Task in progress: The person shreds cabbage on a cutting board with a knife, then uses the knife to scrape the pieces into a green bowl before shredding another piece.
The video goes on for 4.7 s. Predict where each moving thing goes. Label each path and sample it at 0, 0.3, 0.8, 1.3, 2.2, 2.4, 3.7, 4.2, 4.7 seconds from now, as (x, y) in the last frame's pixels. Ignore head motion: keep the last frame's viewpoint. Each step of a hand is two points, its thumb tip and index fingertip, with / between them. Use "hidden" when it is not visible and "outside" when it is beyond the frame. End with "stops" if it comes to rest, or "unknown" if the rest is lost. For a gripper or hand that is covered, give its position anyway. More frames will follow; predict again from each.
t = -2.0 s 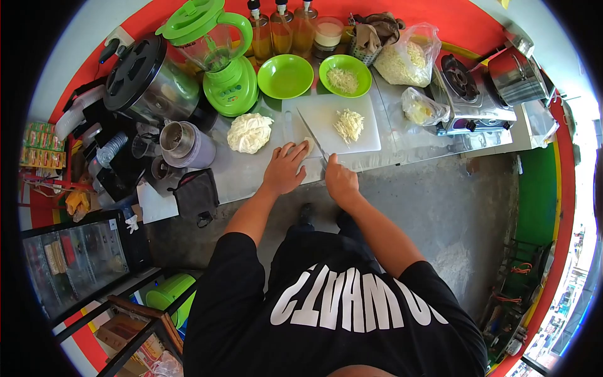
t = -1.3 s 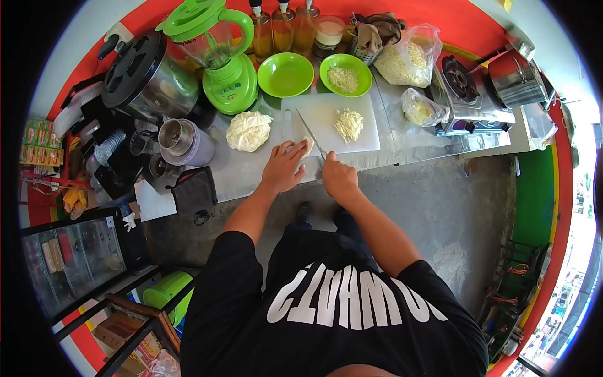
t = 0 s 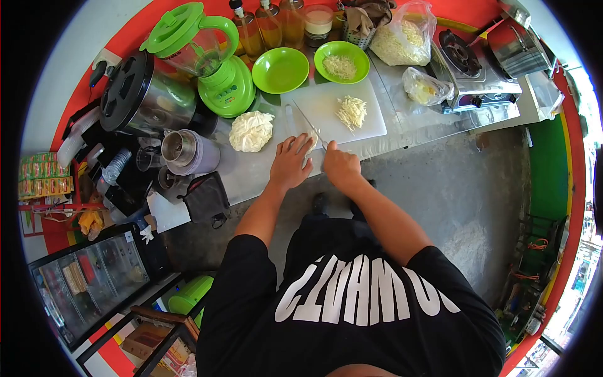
kitchen knife: (314, 129) (311, 126) (313, 130) (315, 136) (327, 125) (319, 130) (314, 134) stops
right hand: (332, 162)/(335, 150) (329, 155)/(334, 147) (330, 161)/(333, 151) (330, 163)/(334, 152) (334, 152)/(345, 150) (327, 151)/(337, 148) (324, 157)/(334, 162) (323, 155)/(333, 161) (321, 151)/(332, 155)

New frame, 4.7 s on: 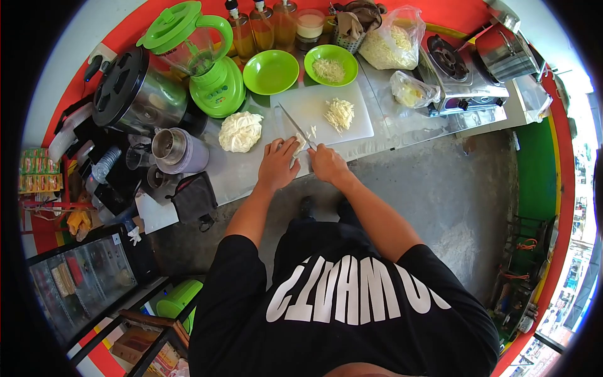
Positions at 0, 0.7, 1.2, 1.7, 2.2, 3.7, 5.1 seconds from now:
kitchen knife: (301, 132) (304, 142) (305, 145) (314, 144) (319, 138) (306, 136) (302, 133)
left hand: (297, 161)/(299, 144) (295, 159)/(294, 149) (292, 158)/(295, 148) (299, 145)/(299, 139) (301, 140)/(302, 137) stops
right hand: (309, 151)/(320, 156) (317, 163)/(326, 167) (321, 166)/(331, 164) (328, 166)/(338, 166) (331, 163)/(340, 165) (311, 163)/(321, 163) (309, 159)/(318, 159)

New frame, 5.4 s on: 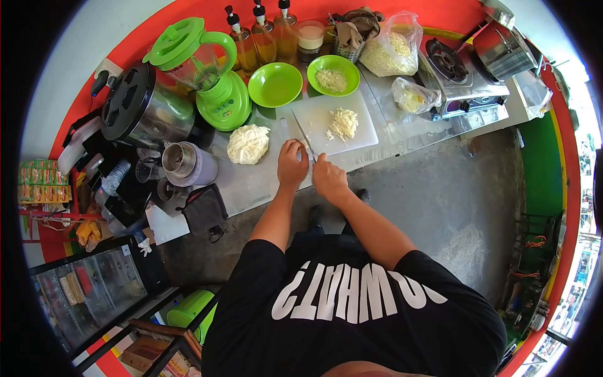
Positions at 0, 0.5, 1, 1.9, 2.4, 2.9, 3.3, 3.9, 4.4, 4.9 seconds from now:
kitchen knife: (306, 140) (305, 143) (311, 142) (310, 141) (309, 142) (309, 139) (308, 141) (322, 144) (336, 150) (340, 147)
right hand: (314, 166)/(323, 164) (317, 170)/(324, 166) (322, 168)/(330, 165) (325, 175)/(329, 167) (324, 175)/(328, 169) (325, 170)/(329, 162) (324, 175)/(328, 166) (336, 178)/(338, 170) (355, 174)/(359, 166) (364, 166)/(364, 158)

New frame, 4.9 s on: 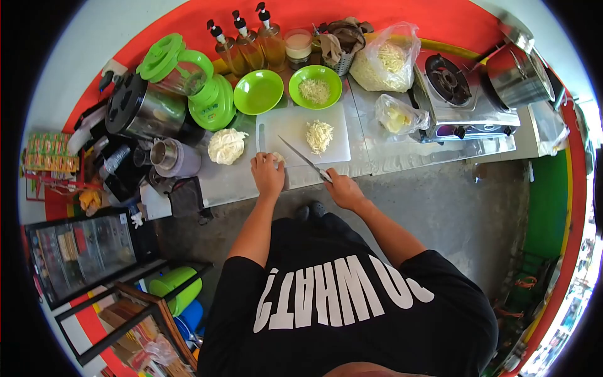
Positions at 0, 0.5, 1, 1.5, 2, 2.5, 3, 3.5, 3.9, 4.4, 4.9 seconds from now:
kitchen knife: (306, 160) (307, 157) (299, 157) (292, 155) (289, 154) (289, 153) (286, 151) (284, 151) (283, 149) (282, 149) (287, 152)
left hand: (280, 163)/(275, 160) (284, 164)/(282, 158) (282, 170)/(287, 156) (286, 175)/(289, 156) (284, 176)/(287, 161) (283, 173)/(285, 161) stops
right hand: (326, 183)/(329, 174) (325, 177)/(329, 168) (322, 181)/(324, 172) (311, 179)/(312, 167) (312, 179)/(312, 171) (312, 182)/(313, 170) (309, 181)/(310, 170) (303, 178)/(305, 168) (304, 179)/(305, 166) (305, 179)/(305, 163) (310, 176)/(311, 169)

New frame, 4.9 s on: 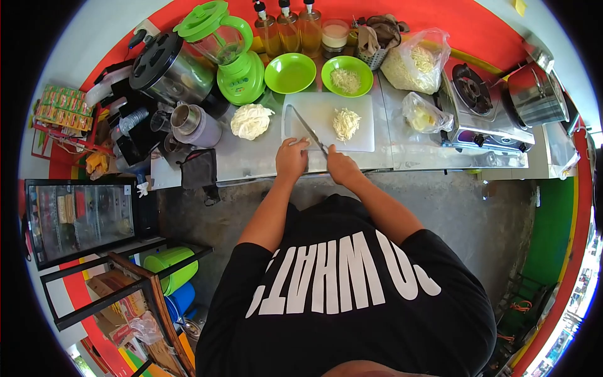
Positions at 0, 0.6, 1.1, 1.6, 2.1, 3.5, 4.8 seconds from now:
kitchen knife: (313, 135) (321, 131) (315, 133) (313, 134) (312, 133) (308, 133) (301, 127)
left hand: (304, 152)/(307, 143) (307, 134)/(308, 132) (306, 144)/(310, 136) (304, 147)/(311, 137) (303, 157)/(308, 140) (301, 161)/(307, 142) (296, 154)/(302, 143)
right hand: (333, 162)/(335, 155) (340, 157)/(342, 150) (340, 156)/(340, 149) (335, 158)/(337, 153) (334, 163)/(335, 153) (326, 163)/(327, 151) (319, 151)/(321, 143)

